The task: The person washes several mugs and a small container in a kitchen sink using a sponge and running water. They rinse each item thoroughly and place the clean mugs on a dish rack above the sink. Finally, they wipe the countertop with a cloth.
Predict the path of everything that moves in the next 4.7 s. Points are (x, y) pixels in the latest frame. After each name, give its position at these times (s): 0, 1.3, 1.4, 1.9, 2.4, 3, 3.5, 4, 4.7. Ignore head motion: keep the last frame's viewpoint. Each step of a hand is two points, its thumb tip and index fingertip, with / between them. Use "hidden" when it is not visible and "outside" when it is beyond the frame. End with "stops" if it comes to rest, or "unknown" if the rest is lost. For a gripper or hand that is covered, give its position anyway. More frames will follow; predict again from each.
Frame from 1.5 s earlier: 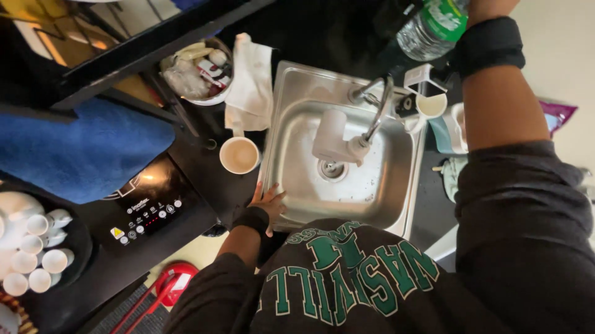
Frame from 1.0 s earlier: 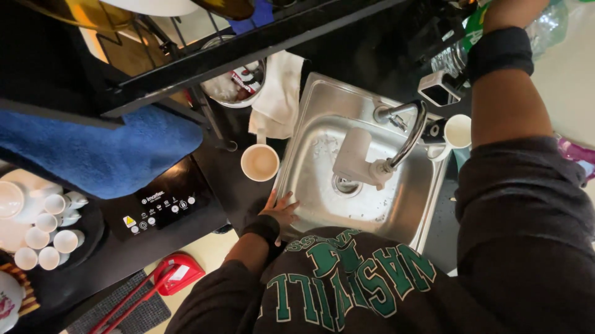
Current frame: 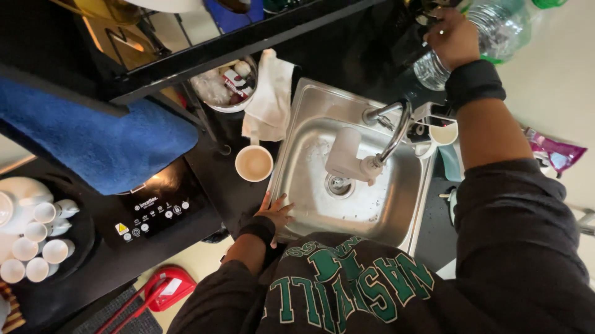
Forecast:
left hand: (268, 248)/(293, 219) (272, 243)/(294, 216) (273, 242)/(292, 215) (275, 109)/(274, 108) (198, 12)/(189, 6) (198, 4)/outside (193, 17)/(163, 8) (295, 122)/(275, 98) (296, 231)/(297, 207)
right hand: (431, 37)/(437, 15) (412, 219)/(405, 203) (400, 233)/(397, 218) (374, 248)/(379, 245) (368, 261)/(381, 249) (367, 262)/(379, 250) (368, 262)/(374, 254) (378, 247)/(388, 236) (467, 91)/(468, 76)

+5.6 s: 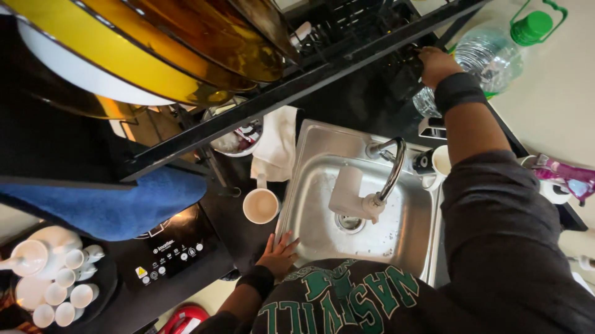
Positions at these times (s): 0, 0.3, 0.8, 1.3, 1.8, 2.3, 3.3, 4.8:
gold fork: hidden (427, 59) (466, 137) (394, 243) (360, 224) (359, 226) (356, 229) hidden
left hand: (290, 268)/(296, 257) (287, 274)/(294, 260) (280, 288)/(292, 257) (319, 256)/(325, 234) (355, 223)/(357, 220) (356, 221)/(359, 217) (357, 231)/(358, 231) (354, 230)/(354, 224)
right hand: (426, 72)/(419, 55) (438, 76)/(428, 58) (517, 160)/(511, 138) (432, 259)/(425, 241) (375, 236)/(371, 221) (366, 225)/(371, 216) (359, 224)/(363, 230) (354, 229)/(357, 223)

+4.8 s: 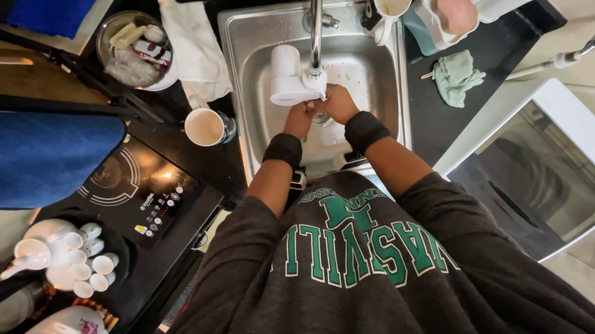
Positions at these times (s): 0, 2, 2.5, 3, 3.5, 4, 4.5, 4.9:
black and white patterned mug: (386, 9) (386, 9) (386, 9) (386, 9) (386, 9) (386, 9) (395, 1) (385, 42)
left hand: (316, 110)/(314, 104) (279, 186)/(281, 160) (271, 190)/(281, 155) (273, 192)/(282, 159) stops

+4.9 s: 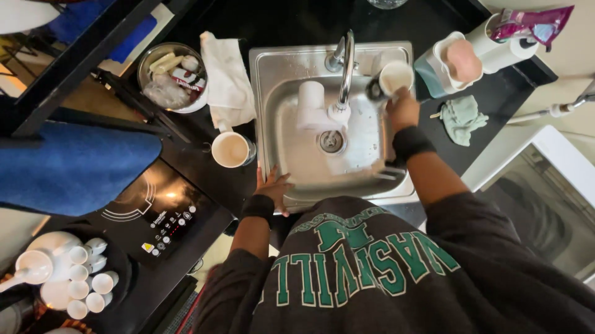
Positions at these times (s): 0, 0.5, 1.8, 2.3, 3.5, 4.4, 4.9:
black and white patterned mug: (390, 81) (321, 144) (330, 145) (320, 149) (345, 146) (338, 141) (328, 143)
left hand: (282, 219)/(292, 186) (309, 174)/(306, 148) (310, 131)/(319, 137) (322, 164)/(306, 141) (338, 141)/(334, 132) (330, 136)/(327, 124) (313, 122)/(315, 127)
right hand: (390, 98)/(397, 92) (337, 150)/(336, 143) (334, 134)/(342, 121) (324, 134)/(326, 128) (360, 131)/(339, 138) (354, 123)/(341, 130) (333, 134)/(340, 127)

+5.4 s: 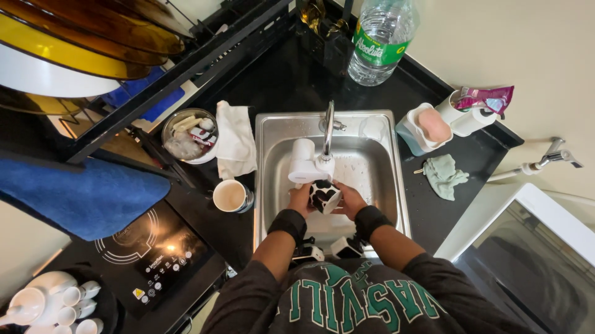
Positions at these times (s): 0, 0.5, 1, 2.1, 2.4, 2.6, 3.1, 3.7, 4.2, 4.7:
black and white patterned mug: (324, 196) (321, 196) (313, 195) (326, 202) (328, 199) (325, 200) (313, 198) (307, 199) (315, 202) (315, 203)
left hand: (311, 177)/(304, 184) (319, 181)/(305, 189) (321, 208)/(304, 187) (318, 210)/(321, 203) (308, 187)/(313, 193) (318, 193)/(322, 187) (305, 190)/(299, 183) (304, 187)/(300, 189) (305, 188)/(305, 183) (315, 198)/(309, 184)
right hand: (336, 180)/(333, 183) (331, 186)/(330, 186) (333, 192)/(328, 192) (330, 211)/(331, 186) (332, 199)/(338, 184) (332, 191)/(335, 184) (321, 183)/(325, 187) (312, 194)/(314, 186) (317, 216)/(320, 189) (316, 219)/(318, 200)

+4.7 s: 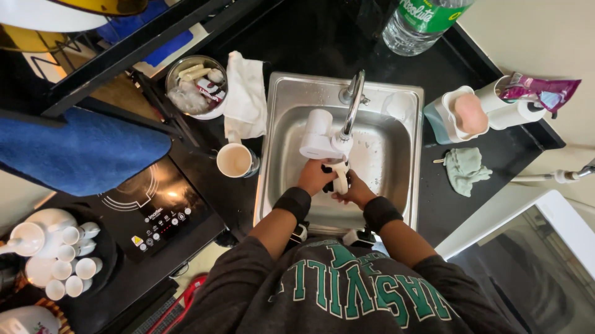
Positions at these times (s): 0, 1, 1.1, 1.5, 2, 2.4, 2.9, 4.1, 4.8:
black and white patterned mug: (337, 177) (342, 172) (345, 172) (353, 176) (348, 176) (339, 177) (347, 167) (342, 170) (363, 176)
left hand: (338, 172)/(334, 156) (332, 184)/(336, 180) (334, 185)/(339, 180) (343, 185)/(342, 184) (339, 199)/(348, 188) (337, 202)/(342, 184) (343, 184)/(346, 179) (339, 168)/(334, 159) (363, 181)/(355, 154)
right hand: (334, 193)/(339, 174) (349, 175)/(357, 157) (352, 177)/(360, 156) (360, 184)/(367, 160) (359, 178)/(364, 165) (348, 180)/(357, 165) (357, 165)/(355, 166) (353, 154)/(357, 147) (380, 167)/(360, 172)

